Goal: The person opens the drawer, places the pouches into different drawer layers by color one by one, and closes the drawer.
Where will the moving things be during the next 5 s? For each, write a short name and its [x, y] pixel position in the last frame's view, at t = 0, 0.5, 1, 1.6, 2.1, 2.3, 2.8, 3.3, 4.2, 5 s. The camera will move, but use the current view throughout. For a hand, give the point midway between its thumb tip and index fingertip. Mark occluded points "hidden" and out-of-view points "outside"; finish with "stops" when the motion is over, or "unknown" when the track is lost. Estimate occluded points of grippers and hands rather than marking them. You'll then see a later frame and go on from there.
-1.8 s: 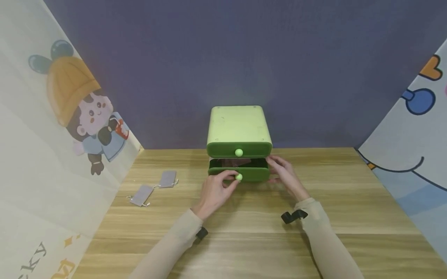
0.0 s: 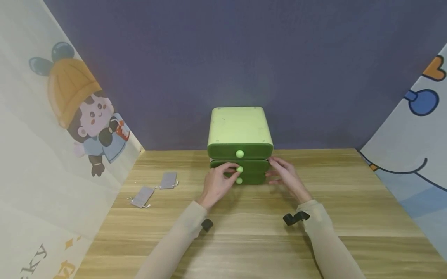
left hand: [242, 171] [242, 170] [240, 170] [240, 180] [241, 181] [241, 180] [242, 181] [243, 183] [243, 183] [244, 190]

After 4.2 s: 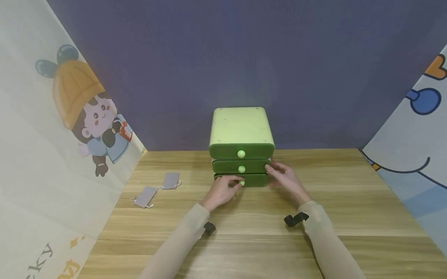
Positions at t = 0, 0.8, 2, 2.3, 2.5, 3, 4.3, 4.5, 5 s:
green drawer with round knob: [242, 181] [242, 182] [242, 185] [242, 186] [242, 186] [243, 188] [243, 192] stops
left hand: [245, 183] [246, 190] [245, 196] [244, 197] [245, 198] [247, 202] [247, 212] [247, 214] [248, 217]

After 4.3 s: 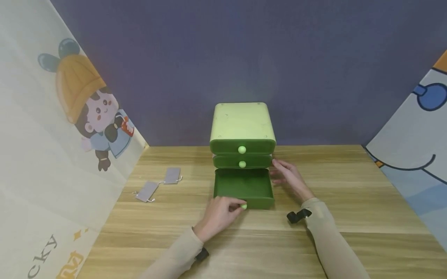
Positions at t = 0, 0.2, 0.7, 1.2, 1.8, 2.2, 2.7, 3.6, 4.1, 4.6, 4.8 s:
left hand: [248, 208] [248, 210] [248, 213] [248, 214] [248, 215] [247, 219] [243, 212] [231, 207] [221, 205] [210, 202] [206, 202]

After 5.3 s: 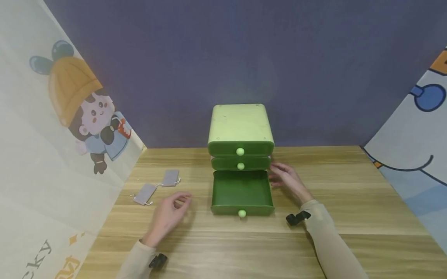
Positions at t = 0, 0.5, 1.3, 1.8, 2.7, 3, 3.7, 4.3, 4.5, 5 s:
left hand: [192, 200] [183, 197] [165, 194] [155, 192] [148, 196] [145, 195] [146, 197] [146, 196] [145, 196] [148, 190]

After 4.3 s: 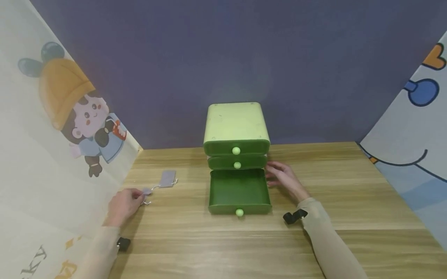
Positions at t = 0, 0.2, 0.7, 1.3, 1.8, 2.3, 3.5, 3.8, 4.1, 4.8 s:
gray drawstring pouch: [144, 195] [144, 193] [145, 190] [143, 187] [149, 191] [154, 192] [164, 182] [165, 183] [168, 185] [170, 186]
left hand: [143, 198] [142, 197] [145, 192] [142, 185] [146, 185] [149, 188] [155, 187] [158, 187] [162, 187] [164, 188]

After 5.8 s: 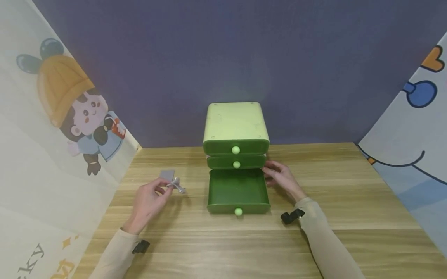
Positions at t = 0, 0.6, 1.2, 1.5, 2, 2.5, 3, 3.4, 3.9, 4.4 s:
gray drawstring pouch: [177, 185] [182, 184] [187, 185] [188, 184] [196, 184] [205, 184] [211, 185] [215, 183] [219, 182] [222, 182]
left hand: [172, 188] [177, 187] [180, 187] [182, 187] [189, 187] [199, 187] [206, 186] [211, 186] [216, 186] [220, 186]

